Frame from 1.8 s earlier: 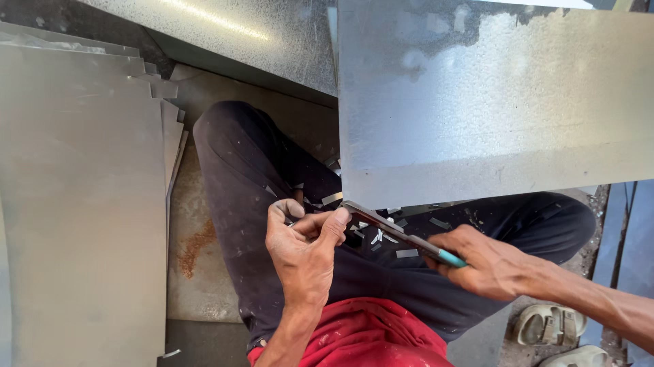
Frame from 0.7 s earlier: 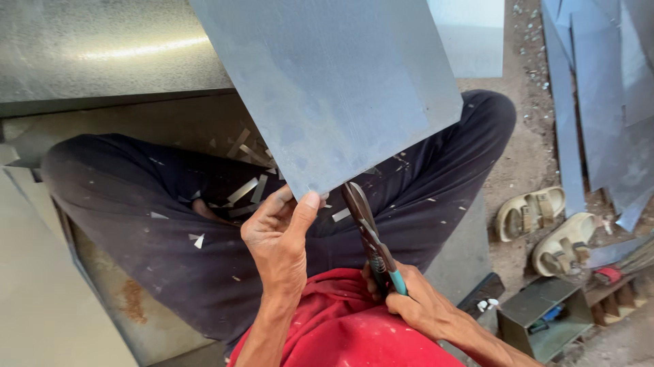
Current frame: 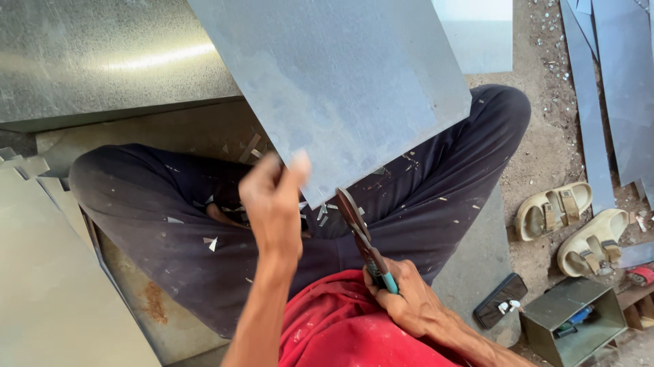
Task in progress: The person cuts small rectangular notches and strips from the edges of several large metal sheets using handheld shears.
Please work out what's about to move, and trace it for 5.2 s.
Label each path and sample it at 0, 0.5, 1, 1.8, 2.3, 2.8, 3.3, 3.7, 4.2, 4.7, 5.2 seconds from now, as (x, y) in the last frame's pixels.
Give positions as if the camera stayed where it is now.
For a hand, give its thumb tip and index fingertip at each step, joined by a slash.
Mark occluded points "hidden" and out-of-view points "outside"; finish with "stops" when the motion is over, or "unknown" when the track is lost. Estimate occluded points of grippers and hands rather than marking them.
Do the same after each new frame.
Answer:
metal shears with teal handles: (368, 248) (442, 247) (423, 227) (380, 246) (358, 249) (354, 244) (362, 241) (407, 242) (421, 231) (413, 224) (416, 231)
dull gray metal sheet: (337, 76) (252, 101) (247, 106) (306, 90) (321, 92) (314, 91) (303, 83) (228, 73) (221, 130) (212, 130) (221, 92)
left hand: (301, 155)/(306, 169) (388, 165)/(384, 157) (410, 157)/(407, 152) (307, 214)/(300, 208) (306, 216)/(303, 215) (307, 222)/(306, 222) (281, 227)/(269, 215) (325, 182)/(313, 169) (424, 179)/(412, 173) (419, 174)/(410, 171) (409, 176)/(387, 161)
right hand: (380, 292)/(378, 284) (438, 305)/(414, 278) (426, 280)/(412, 267) (412, 298)/(382, 275) (389, 304)/(350, 261) (385, 289)/(377, 277) (398, 278)/(391, 268) (420, 302)/(393, 277) (418, 284)/(402, 271) (410, 276)/(399, 272) (429, 285)/(405, 256)

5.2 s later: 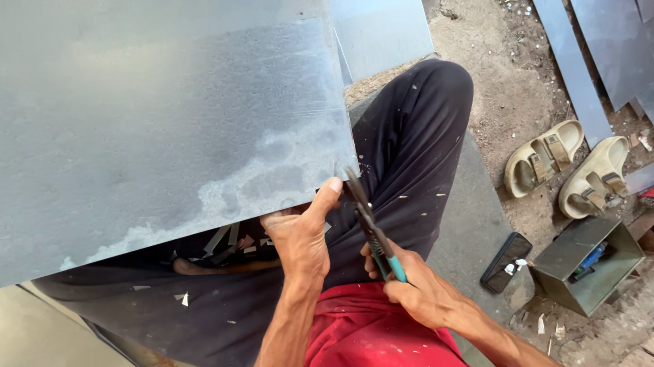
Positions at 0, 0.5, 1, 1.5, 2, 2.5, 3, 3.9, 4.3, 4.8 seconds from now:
metal shears with teal handles: (373, 229) (365, 222) (380, 245) (362, 213) (364, 204) (269, 227) (196, 270) (269, 247) (267, 251) (287, 250)
dull gray metal sheet: (163, 122) (164, 129) (143, 122) (167, 103) (120, 94) (5, 218) (85, 351) stops
shiny scratched metal sheet: outside outside outside outside outside outside outside (136, 64) (133, 99) (75, 163)
left hand: (336, 183)/(312, 171) (331, 182)/(308, 171) (265, 214)/(265, 204) (274, 214)/(257, 200) (240, 230)/(228, 207) outside/(14, 331) outside (151, 249)/(146, 230) (151, 255)/(152, 252) (75, 263)/(144, 277)
right hand: (391, 286)/(368, 257) (387, 276)/(376, 264) (406, 288)/(396, 278) (407, 251)/(381, 229) (410, 225)/(399, 217) (302, 278)/(288, 273) (246, 298)/(235, 299) (305, 296)/(281, 282) (302, 290)/(294, 279) (332, 274)/(327, 265)

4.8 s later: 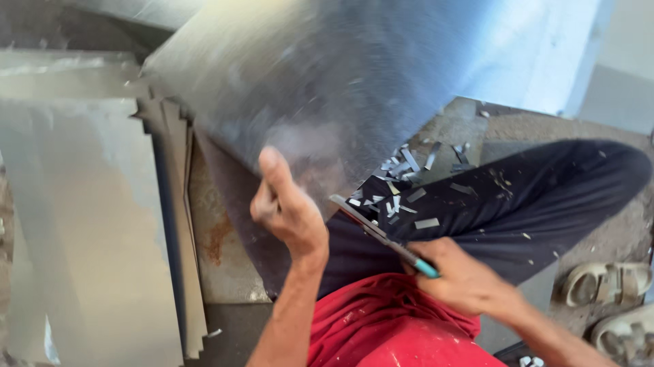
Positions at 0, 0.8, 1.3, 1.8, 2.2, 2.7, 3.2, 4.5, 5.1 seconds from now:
metal shears with teal handles: (386, 240) (444, 238) (436, 226) (471, 241) (471, 240) (470, 235) (409, 252) (419, 234) (452, 256)
shiny scratched metal sheet: (327, 82) (327, 103) (315, 93) (340, 84) (378, 85) (370, 98) (267, 94) (311, 92) (332, 86)
left hand: (267, 158)/(296, 199) (411, 193)/(403, 179) (405, 176)/(399, 176) (409, 200)/(392, 176) (465, 185)/(464, 177) (466, 184)/(467, 177) (275, 190)/(268, 187) (369, 215)/(364, 194) (391, 219)/(386, 208)
right hand: (425, 279)/(419, 270) (446, 291)/(427, 258) (467, 270)/(465, 253) (462, 287)/(455, 283) (466, 293)/(452, 274) (459, 284)/(453, 280) (440, 303)/(404, 277) (446, 274)/(436, 262) (468, 307)/(457, 298)

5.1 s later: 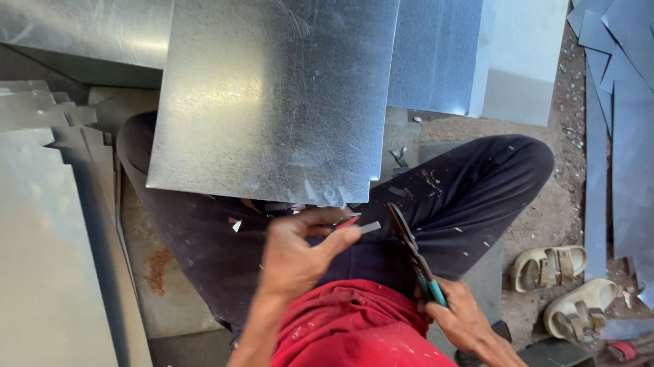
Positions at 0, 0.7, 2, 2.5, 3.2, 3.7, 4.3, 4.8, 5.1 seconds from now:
metal shears with teal handles: (416, 257) (355, 262) (384, 267) (361, 216) (384, 245) (403, 265) (372, 251) (368, 252) (425, 277)
shiny scratched metal sheet: (276, 92) (370, 106) (417, 69) (379, 55) (389, 53) (345, 81) (377, 93) (369, 95) (293, 82)
left hand: (347, 227)/(342, 215) (298, 220)/(279, 202) (275, 182)/(270, 171) (268, 211)/(249, 217) (234, 68)/(233, 127) (358, 175)/(362, 176) (342, 193)/(340, 183) (309, 122)/(310, 156) (355, 166)/(364, 190)
right hand: (433, 307)/(423, 298) (387, 321)/(360, 290) (411, 303)/(404, 295) (406, 249)/(375, 232) (426, 278)/(421, 267) (416, 315)/(415, 304) (372, 308)/(364, 290) (372, 298)/(370, 291) (425, 333)/(408, 310)

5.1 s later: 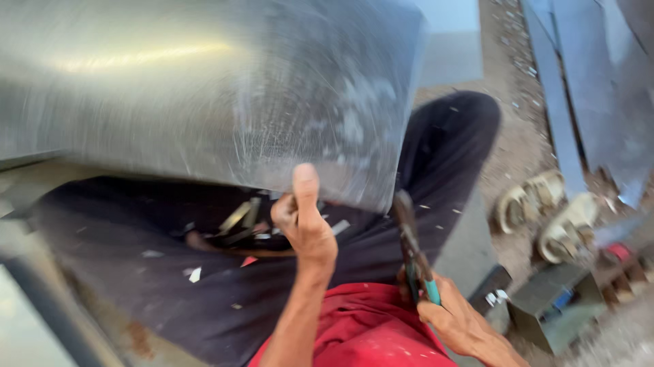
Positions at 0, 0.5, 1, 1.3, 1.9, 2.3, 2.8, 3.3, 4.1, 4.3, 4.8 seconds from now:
metal shears with teal handles: (414, 253) (411, 236) (402, 215) (388, 243) (336, 254) (341, 255) (330, 258) (330, 252) (397, 227) (393, 223) (389, 212)
shiny scratched metal sheet: (209, 92) (236, 109) (232, 117) (204, 113) (219, 114) (216, 119) (205, 115) (191, 114) (160, 85) (236, 114) (243, 109)
left hand: (307, 165)/(325, 187) (373, 162)/(366, 156) (375, 159)/(370, 154) (340, 170)/(336, 167) (266, 243)/(265, 237) (271, 244)/(270, 241) (268, 251)/(268, 249) (271, 253)/(270, 255) (316, 174)/(304, 166) (380, 166)/(370, 156) (378, 165)/(368, 159)
right hand: (424, 309)/(404, 289) (419, 291)/(397, 266) (411, 265)/(403, 260) (407, 298)/(389, 290) (377, 307)/(338, 272) (372, 294)/(362, 281) (376, 314)/(355, 297) (365, 293)/(361, 284) (397, 286)/(372, 259) (392, 282)/(368, 262) (391, 265)/(384, 258)

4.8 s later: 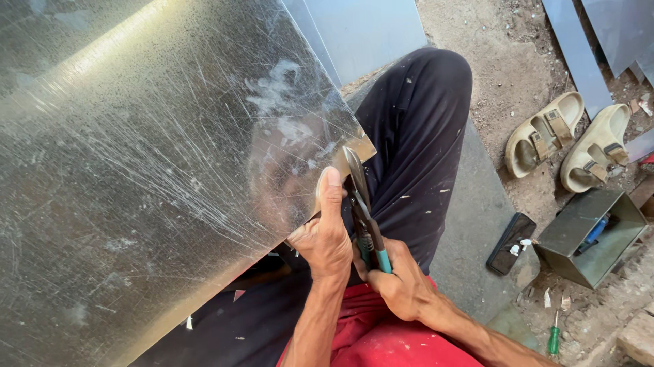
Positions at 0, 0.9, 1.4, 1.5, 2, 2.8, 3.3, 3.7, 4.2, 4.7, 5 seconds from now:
metal shears with teal handles: (366, 216) (370, 227) (376, 244) (388, 250) (388, 241) (367, 242) (348, 235) (273, 243) (233, 285) (288, 252) (266, 262)
shiny scratched metal sheet: (163, 158) (167, 146) (168, 142) (163, 139) (158, 127) (187, 130) (125, 134) outside outside stops
shiny scratched metal sheet: hidden hidden hidden hidden (55, 157) (55, 157) (55, 157) (55, 157) (55, 157) outside (60, 160)
left hand: (333, 176)/(322, 171) (330, 196)/(304, 174) (346, 190)/(331, 185) (348, 200)/(329, 192) (269, 246)/(271, 230) (278, 265)/(246, 237) (1, 268)/(79, 277) (48, 364)/outside outside (82, 302)/(94, 300) (132, 292)/(133, 264)
right hand: (372, 275)/(366, 266) (392, 287)/(367, 254) (397, 298)/(382, 283) (409, 301)/(399, 292) (424, 281)/(409, 266) (419, 275)/(407, 263) (380, 272)/(361, 264) (319, 285)/(305, 285) (281, 316)/(274, 317) (315, 292)/(312, 292) (307, 320)/(285, 301)

